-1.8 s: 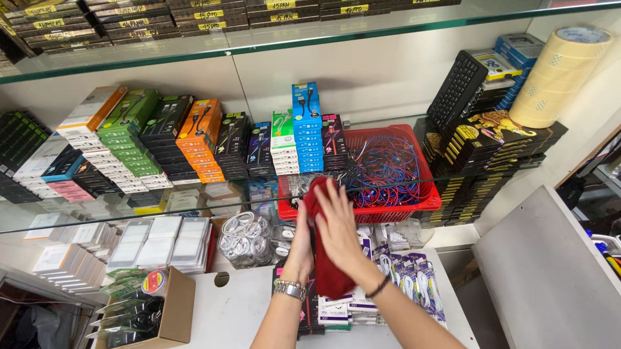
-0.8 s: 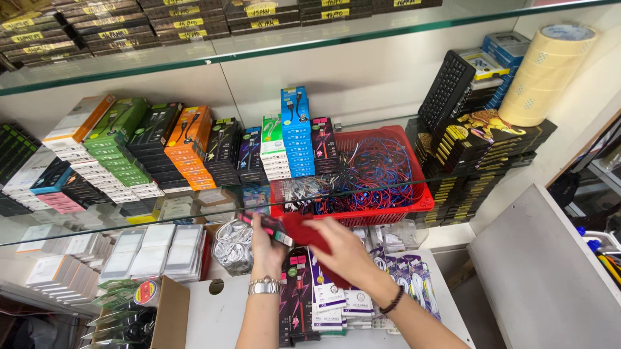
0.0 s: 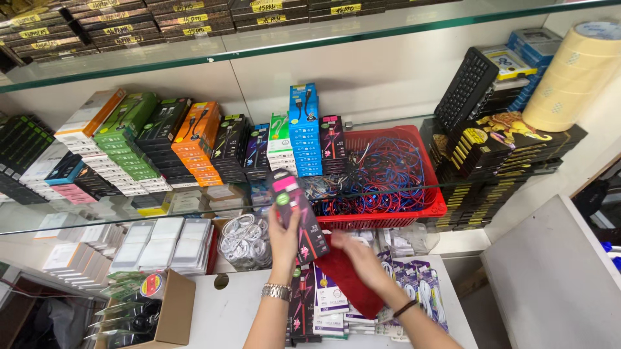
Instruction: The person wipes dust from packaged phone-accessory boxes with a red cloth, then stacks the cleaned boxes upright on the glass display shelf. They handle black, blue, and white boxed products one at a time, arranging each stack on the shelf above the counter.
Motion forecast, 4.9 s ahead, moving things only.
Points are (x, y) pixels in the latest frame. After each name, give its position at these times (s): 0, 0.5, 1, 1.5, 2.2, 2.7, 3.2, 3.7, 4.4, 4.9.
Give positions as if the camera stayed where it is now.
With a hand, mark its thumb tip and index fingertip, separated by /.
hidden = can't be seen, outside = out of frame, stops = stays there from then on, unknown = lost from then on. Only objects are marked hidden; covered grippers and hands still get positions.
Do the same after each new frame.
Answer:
red cloth: (347, 278) (347, 277) (347, 277) (347, 277) (326, 269) (358, 228) (339, 252) (346, 291) (334, 284) (327, 236)
black and pink cable box: (299, 219) (333, 141) (332, 133) stops
black and pink cable box: hidden hidden hidden hidden (291, 263) (323, 262) (317, 223) (292, 222) (300, 224) (282, 206)
left hand: (298, 210)/(286, 200) (328, 190)/(326, 163) (324, 196)/(324, 180) (282, 216)/(285, 214) (285, 240)/(285, 234) (333, 241)/(333, 235) (325, 218)/(320, 214) (286, 198)/(288, 195) (291, 197)/(302, 196) (287, 195)/(254, 196)
right hand: (342, 236)/(334, 224) (344, 159)/(354, 144) (343, 181)/(349, 158) (343, 171)/(350, 155) (324, 268)/(330, 240) (363, 196)/(361, 192) (345, 212)/(336, 209) (325, 268)/(325, 250) (320, 241)/(322, 225) (325, 248)/(331, 222)

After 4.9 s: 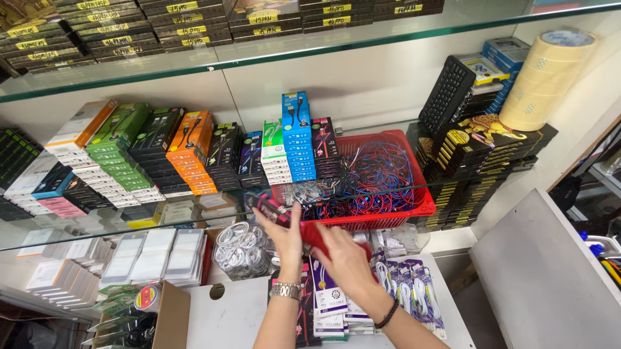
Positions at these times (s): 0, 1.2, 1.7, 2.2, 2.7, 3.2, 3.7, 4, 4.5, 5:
red cloth: (320, 240) (346, 273) (335, 283) (335, 283) (334, 280) (347, 257) (320, 201) (320, 229) (325, 274) (300, 237)
black and pink cable box: (275, 212) (300, 228) (335, 157) (318, 139) (320, 133) stops
black and pink cable box: hidden hidden hidden hidden (279, 320) (280, 281) (314, 254) (306, 227) (284, 223) (292, 203)
left hand: (279, 203)/(246, 204) (294, 219)/(292, 211) (319, 188)/(307, 169) (320, 189)/(311, 155) (267, 246)/(267, 248) (283, 256)/(276, 254) (317, 230)/(322, 231) (319, 231)/(308, 219) (277, 200)/(271, 199) (283, 210)/(299, 203)
right hand: (318, 253)/(323, 227) (315, 270)/(311, 255) (342, 171)/(350, 154) (330, 177)/(327, 148) (324, 293)/(324, 244) (341, 249)/(345, 235) (325, 192)/(326, 181) (311, 209)/(311, 195) (312, 247)/(312, 237) (303, 240)/(305, 212)

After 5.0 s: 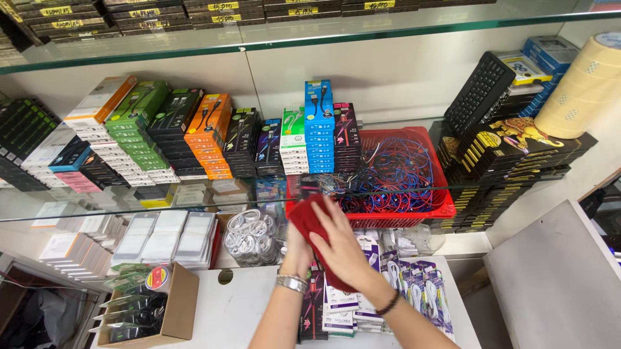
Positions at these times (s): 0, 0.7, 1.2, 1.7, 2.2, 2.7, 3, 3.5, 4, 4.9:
red cloth: (315, 231) (341, 270) (331, 232) (340, 260) (341, 253) (344, 279) (344, 279) (344, 279) (337, 273) (333, 215)
black and pink cable box: (307, 194) (300, 218) (320, 236) (285, 206) (288, 223) (359, 165) (343, 128) (344, 121) stops
black and pink cable box: hidden hidden hidden hidden hidden hidden hidden (307, 307) (308, 307) (317, 249)
left hand: (296, 201)/(312, 194) (292, 196)/(284, 193) (308, 208)/(320, 206) (260, 199)/(268, 199) (264, 216)/(275, 213) (335, 176)/(316, 155) (310, 151)/(286, 131) (316, 154)/(294, 129) (310, 270)/(293, 277) (309, 219)/(318, 222)
right hand: (316, 233)/(319, 205) (317, 239)/(324, 226) (322, 211)/(328, 186) (325, 227)/(329, 208) (326, 245)/(332, 229) (357, 200)/(365, 176) (343, 152)/(350, 136) (337, 162)/(351, 138) (338, 296)/(331, 248) (335, 205)/(340, 187)

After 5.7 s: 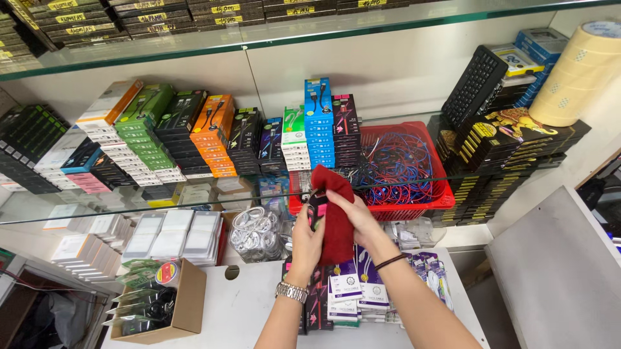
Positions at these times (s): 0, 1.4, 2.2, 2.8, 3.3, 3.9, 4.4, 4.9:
red cloth: (336, 218) (342, 222) (348, 262) (347, 274) (347, 274) (347, 274) (347, 260) (307, 256)
black and pink cable box: (317, 208) (320, 198) (296, 210) (340, 118) (337, 118) (343, 110) stops
black and pink cable box: hidden hidden hidden hidden hidden (295, 306) (295, 288) (290, 217)
left hand: (325, 217)/(319, 202) (320, 203)/(319, 194) (276, 198)/(293, 197) (318, 147)/(306, 124) (323, 145)/(317, 124) (283, 209)/(282, 205) (328, 270)/(307, 269) (290, 222)/(299, 215)
right hand: (328, 194)/(324, 188) (335, 190)/(326, 194) (325, 269)/(330, 241) (347, 135)/(358, 124) (336, 152)/(341, 128) (334, 288)/(328, 239) (347, 253)/(350, 241) (311, 258)/(313, 230)

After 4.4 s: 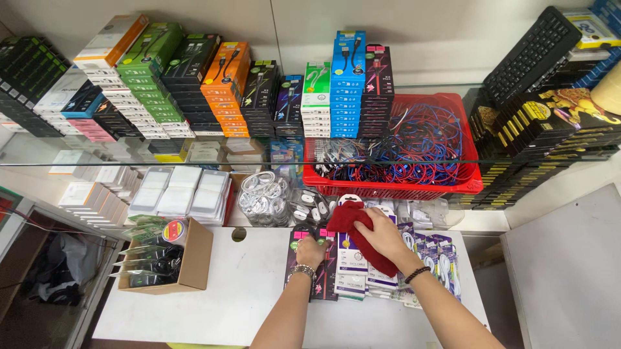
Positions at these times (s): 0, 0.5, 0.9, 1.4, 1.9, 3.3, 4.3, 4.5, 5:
red cloth: (357, 233) (319, 226) (370, 191) (361, 198) (350, 219) (362, 246) (369, 243) stops
black and pink cable box: (301, 254) (304, 184) (340, 210) (345, 171) (301, 187) (306, 196) (371, 73) (371, 70) (378, 61)
left hand: (333, 239)/(312, 236) (301, 188)/(310, 182) (335, 180)/(341, 181) (343, 172)/(327, 162) (285, 177)/(298, 172) (272, 159)/(266, 156) (349, 99)/(338, 74) (347, 102)/(337, 81) (290, 153)/(287, 151)
right hand: (356, 224)/(360, 213) (321, 227)/(325, 199) (371, 159)/(376, 152) (363, 158)/(352, 162) (334, 206)/(347, 174) (342, 216)/(345, 212) (359, 118)/(366, 90) (360, 115)/(364, 88) (343, 223)/(350, 192)

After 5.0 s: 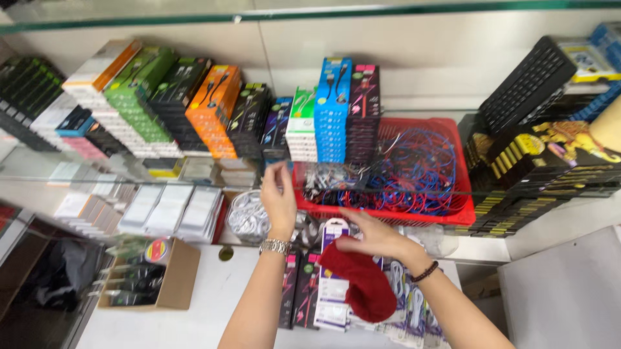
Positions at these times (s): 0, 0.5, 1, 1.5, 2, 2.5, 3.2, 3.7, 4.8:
red cloth: (361, 279) (365, 274) (298, 258) (329, 238) (327, 272) (316, 248) (339, 265) (356, 272) (356, 272)
black and pink cable box: (288, 289) (294, 278) (302, 258) (315, 230) (291, 207) (317, 180) (289, 192) (321, 208) (368, 89)
left hand: (287, 171)/(285, 167) (305, 274)/(281, 265) (281, 210)/(313, 204) (326, 228)/(324, 212) (291, 183)/(288, 179) (288, 193)/(315, 179) (271, 176)/(279, 172) (307, 178)/(333, 181) (341, 136)/(343, 99)
right hand: (339, 243)/(347, 210) (362, 266)/(357, 228) (300, 238)/(305, 207) (333, 199)/(333, 187) (321, 231)/(323, 225) (310, 218)/(314, 185) (329, 220)/(326, 224) (354, 221)/(345, 212) (370, 127)/(392, 99)

